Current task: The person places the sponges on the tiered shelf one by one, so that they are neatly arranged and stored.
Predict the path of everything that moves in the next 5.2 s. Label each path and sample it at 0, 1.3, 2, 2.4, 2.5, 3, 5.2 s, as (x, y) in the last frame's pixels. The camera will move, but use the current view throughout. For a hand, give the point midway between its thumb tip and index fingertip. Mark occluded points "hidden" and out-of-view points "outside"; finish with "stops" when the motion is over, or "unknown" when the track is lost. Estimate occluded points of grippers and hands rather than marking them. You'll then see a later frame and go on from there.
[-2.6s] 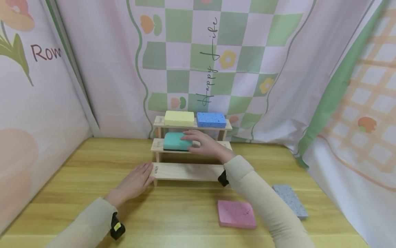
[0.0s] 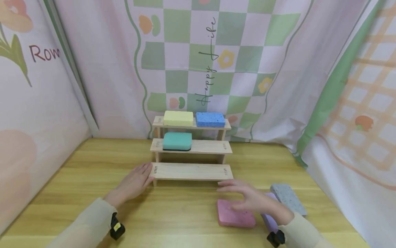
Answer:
pink sponge: (236, 214) (235, 211) (234, 197) (233, 189) (233, 187) (235, 171) (212, 142)
right hand: (231, 199) (243, 215) (245, 204) (245, 195) (245, 192) (245, 177) (222, 146)

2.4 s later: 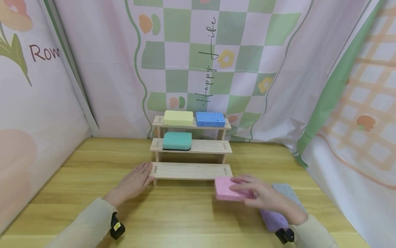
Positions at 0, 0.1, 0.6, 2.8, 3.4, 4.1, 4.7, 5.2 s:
pink sponge: (233, 189) (233, 187) (235, 171) (212, 142) stops
right hand: (245, 194) (245, 192) (245, 177) (222, 146) stops

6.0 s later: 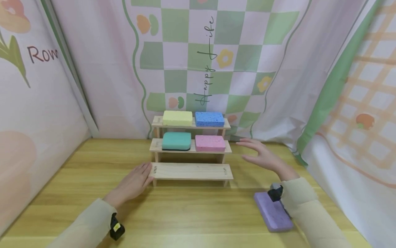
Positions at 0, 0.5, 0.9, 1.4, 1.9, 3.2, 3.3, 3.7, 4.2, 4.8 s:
purple sponge: (273, 211) (273, 211) (273, 211) (273, 211) (272, 211) (243, 210) (243, 210) (242, 209) (239, 206) (231, 198)
right hand: (247, 150) (262, 162) (266, 178) (268, 197) (269, 200) (258, 206) (258, 207) (254, 210) (251, 207) (242, 202)

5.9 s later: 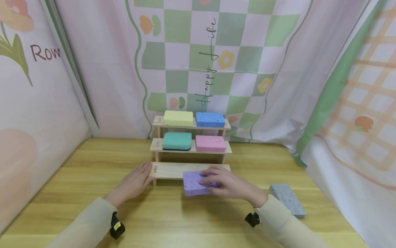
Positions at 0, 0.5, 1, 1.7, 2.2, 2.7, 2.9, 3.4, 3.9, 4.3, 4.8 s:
purple sponge: (200, 183) (189, 172) (181, 166) stops
right hand: (212, 186) (200, 176) (191, 170) (187, 171) (187, 171) (187, 171) (188, 171) (189, 173) (200, 171) (215, 168) (237, 167)

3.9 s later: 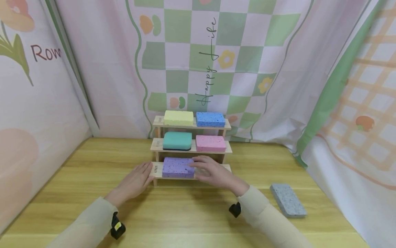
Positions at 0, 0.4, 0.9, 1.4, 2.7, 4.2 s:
gray sponge: (289, 200) (289, 200) (289, 200) (289, 200) (287, 201) (271, 172)
right hand: (200, 171) (215, 168) (237, 167) (261, 167) (284, 195) (277, 174)

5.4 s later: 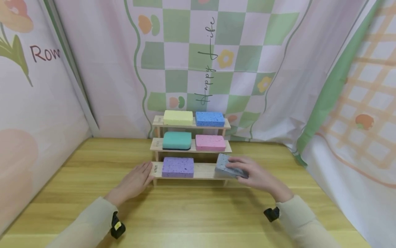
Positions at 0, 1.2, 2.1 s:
gray sponge: (231, 167) (212, 168) hidden
right hand: (239, 171) (221, 173) unknown

